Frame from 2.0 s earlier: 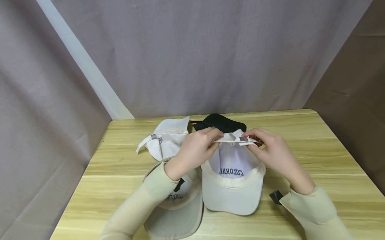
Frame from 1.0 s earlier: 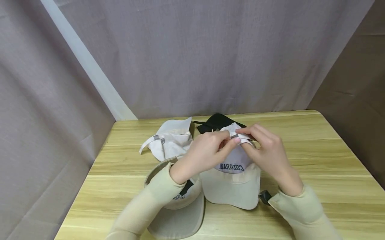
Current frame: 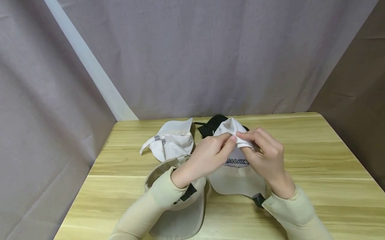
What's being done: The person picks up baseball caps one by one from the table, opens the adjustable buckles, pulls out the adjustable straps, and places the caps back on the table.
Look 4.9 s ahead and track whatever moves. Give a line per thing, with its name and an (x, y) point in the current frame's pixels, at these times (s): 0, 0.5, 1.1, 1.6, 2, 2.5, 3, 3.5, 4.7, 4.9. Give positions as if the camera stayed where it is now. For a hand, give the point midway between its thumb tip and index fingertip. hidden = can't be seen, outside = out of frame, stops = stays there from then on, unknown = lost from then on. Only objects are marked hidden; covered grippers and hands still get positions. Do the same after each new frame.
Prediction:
cream Colorado baseball cap: (236, 161) (234, 160) (234, 161) (232, 165) (227, 165) (227, 168) (225, 179) (224, 179) (224, 185) (223, 185)
left hand: (237, 144) (233, 144) (234, 149) (227, 146) (221, 144) (223, 150) (219, 154) (210, 149) stops
right hand: (247, 137) (246, 136) (250, 135) (245, 135) (234, 141) (231, 145) (232, 148) (236, 146) (239, 149) (237, 151)

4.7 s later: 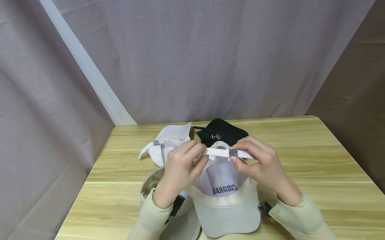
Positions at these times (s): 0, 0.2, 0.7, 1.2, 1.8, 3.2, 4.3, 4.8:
cream Colorado baseball cap: (224, 190) (224, 190) (224, 192) (224, 193) (225, 195) (225, 199) stops
left hand: (210, 153) (213, 154) (220, 158) (221, 161) (212, 159) (217, 163) (222, 162) (219, 161)
right hand: (238, 154) (236, 155) (233, 158) (231, 159) stops

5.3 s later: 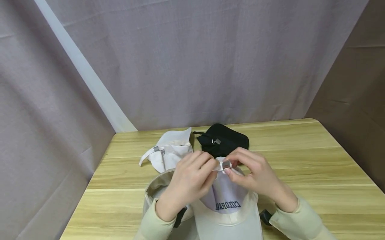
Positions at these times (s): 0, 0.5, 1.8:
left hand: (221, 165) (222, 166) (183, 150)
right hand: (232, 166) (233, 166) (255, 160)

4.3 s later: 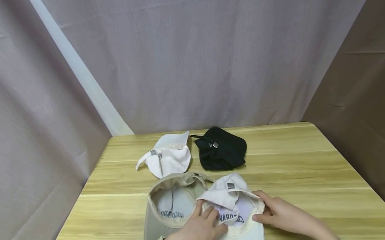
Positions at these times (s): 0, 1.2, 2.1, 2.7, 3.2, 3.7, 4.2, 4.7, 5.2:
cream Colorado baseball cap: (235, 210) (285, 197) (309, 195) stops
khaki Colorado baseball cap: (173, 208) (173, 208) (173, 208) (173, 208) (170, 208) (179, 211) (189, 206) (199, 178) (206, 174)
left hand: (230, 233) (235, 232) (220, 211) (179, 178) (178, 182) (194, 195) (194, 173) (200, 147) (207, 148)
right hand: (256, 204) (308, 181) (340, 159) (287, 149) (224, 167) (206, 186) (213, 174) (220, 148) (223, 146)

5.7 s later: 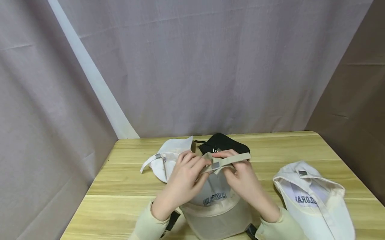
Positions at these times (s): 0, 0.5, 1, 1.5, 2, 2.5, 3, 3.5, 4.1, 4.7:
khaki Colorado baseball cap: (214, 197) (214, 192) (214, 192) (207, 165) (209, 155) (211, 158) (208, 159) (203, 160) (205, 162) (210, 164)
left hand: (216, 167) (210, 165) (206, 172) (194, 151) (197, 158) (204, 164) (209, 173) (205, 176) (205, 174) (212, 167)
right hand: (223, 159) (221, 157) (218, 155) (232, 162) (225, 160) (224, 159) (215, 168) (214, 171) (218, 169) (223, 162)

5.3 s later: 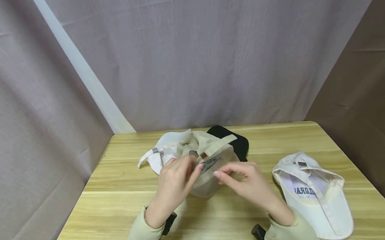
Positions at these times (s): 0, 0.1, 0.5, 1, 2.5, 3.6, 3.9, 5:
khaki Colorado baseball cap: (207, 161) (207, 161) (207, 160) (208, 161) (206, 167) (205, 168) (208, 168) (209, 168)
left hand: (206, 163) (207, 164) (212, 171) (213, 175) (213, 190) (210, 195) (213, 194) (214, 194)
right hand: (222, 172) (223, 170) (218, 168) (221, 175) (219, 185) (220, 190) (218, 192) (225, 190)

